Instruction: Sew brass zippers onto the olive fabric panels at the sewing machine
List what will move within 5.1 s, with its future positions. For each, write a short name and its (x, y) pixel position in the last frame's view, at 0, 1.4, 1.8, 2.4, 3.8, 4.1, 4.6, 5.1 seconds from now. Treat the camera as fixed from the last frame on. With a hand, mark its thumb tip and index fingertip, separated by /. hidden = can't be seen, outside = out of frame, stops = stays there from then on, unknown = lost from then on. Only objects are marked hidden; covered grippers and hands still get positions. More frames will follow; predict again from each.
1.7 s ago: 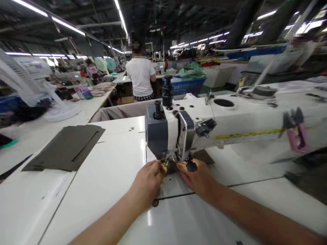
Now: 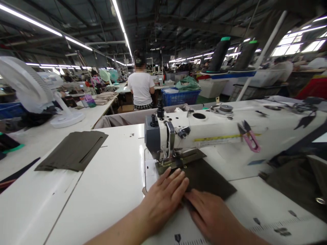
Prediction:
olive fabric panel with brass zipper: (197, 176) (193, 189) (193, 188) (195, 189) (194, 181) (191, 182) (190, 184) (191, 186)
left hand: (183, 201)/(187, 186) (218, 237)/(224, 207) (222, 237)/(225, 202) (172, 187)/(176, 186) (163, 171)/(165, 171) (163, 170)/(163, 172) (161, 169)/(162, 171) (159, 167)/(160, 170)

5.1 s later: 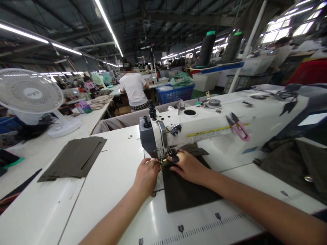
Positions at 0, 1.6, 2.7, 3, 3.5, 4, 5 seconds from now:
olive fabric panel with brass zipper: (190, 180) (182, 207) (192, 193) (190, 197) (192, 198) (191, 194) (190, 184)
left hand: (159, 166)/(160, 168) (168, 177)/(170, 179) (164, 190)/(170, 182) (161, 193)/(168, 182) (162, 193)/(168, 182) (161, 190)/(171, 178) (160, 183)/(168, 172)
right hand: (173, 166)/(170, 160) (187, 198)/(188, 209) unknown

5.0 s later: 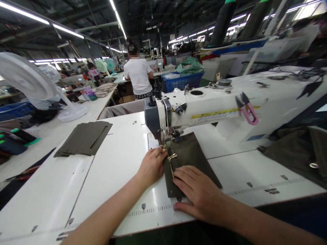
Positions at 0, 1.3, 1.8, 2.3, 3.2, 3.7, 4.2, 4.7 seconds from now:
olive fabric panel with brass zipper: (189, 163) (183, 152) (180, 151) (183, 149) (183, 147) (182, 148) (181, 144) (181, 141)
left hand: (161, 162)/(169, 153) (164, 155)/(167, 154) (159, 159)/(165, 154) (159, 159)/(165, 154) (161, 160)/(168, 155) (162, 162)/(167, 161) (164, 156)/(167, 154) (162, 153)/(166, 153)
right hand: (173, 193)/(171, 176) (175, 166)/(165, 165) (168, 145)/(169, 147) unknown

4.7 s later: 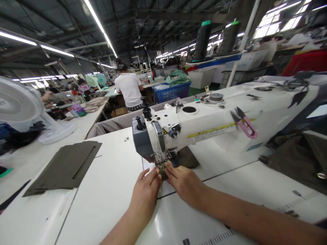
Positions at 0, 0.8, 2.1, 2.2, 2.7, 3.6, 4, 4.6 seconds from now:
olive fabric panel with brass zipper: (180, 161) (177, 159) (194, 177) (185, 176) (191, 189) (191, 186) (190, 185) (190, 181)
left hand: (160, 179)/(164, 178) (160, 172)/(162, 175) (154, 178)/(163, 189) (158, 186)/(161, 202) (206, 235)/(202, 193) (158, 177)/(163, 177) (159, 177)/(163, 176) (157, 173)/(161, 173)
right hand: (168, 177)/(164, 170) (168, 170)/(164, 171) (167, 187)/(167, 186) unknown

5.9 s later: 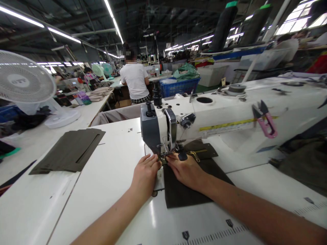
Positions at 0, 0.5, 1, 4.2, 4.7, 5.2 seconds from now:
olive fabric panel with brass zipper: hidden hidden hidden (294, 222) (259, 236) outside
right hand: (170, 162)/(166, 164) (171, 162)/(166, 164) (171, 164)/(165, 164) outside/(323, 230) outside (247, 221)/(249, 226)

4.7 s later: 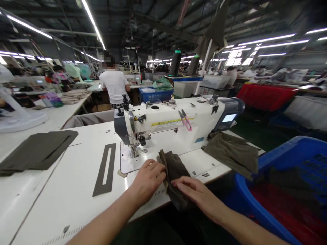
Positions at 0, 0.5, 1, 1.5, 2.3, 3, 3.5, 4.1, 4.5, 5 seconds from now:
olive fabric panel with brass zipper: (176, 178) (181, 188) (168, 180) (168, 184) (164, 172) (160, 173) (144, 166) (158, 171) (161, 171) (162, 177)
olive slotted fabric strip: (106, 169) (106, 169) (106, 169) (106, 169) (106, 169) (106, 169) (113, 209) (113, 207) (107, 210) (145, 188)
left hand: (164, 175)/(165, 178) (168, 180)/(165, 181) (147, 184)/(147, 187) (157, 206)/(149, 171) (152, 198)/(143, 159) (144, 198)/(136, 159) outside/(109, 220) (95, 215)/(108, 192) (94, 195)/(108, 182) (131, 172)/(137, 165)
right hand: (178, 183)/(175, 187) (175, 176)/(178, 180) (178, 161)/(181, 165) (170, 161)/(169, 153) (162, 150)/(161, 143) (148, 173)/(143, 161) (135, 187)/(124, 179) (149, 186)/(146, 192) (146, 178)/(138, 173) (147, 174)/(140, 165)

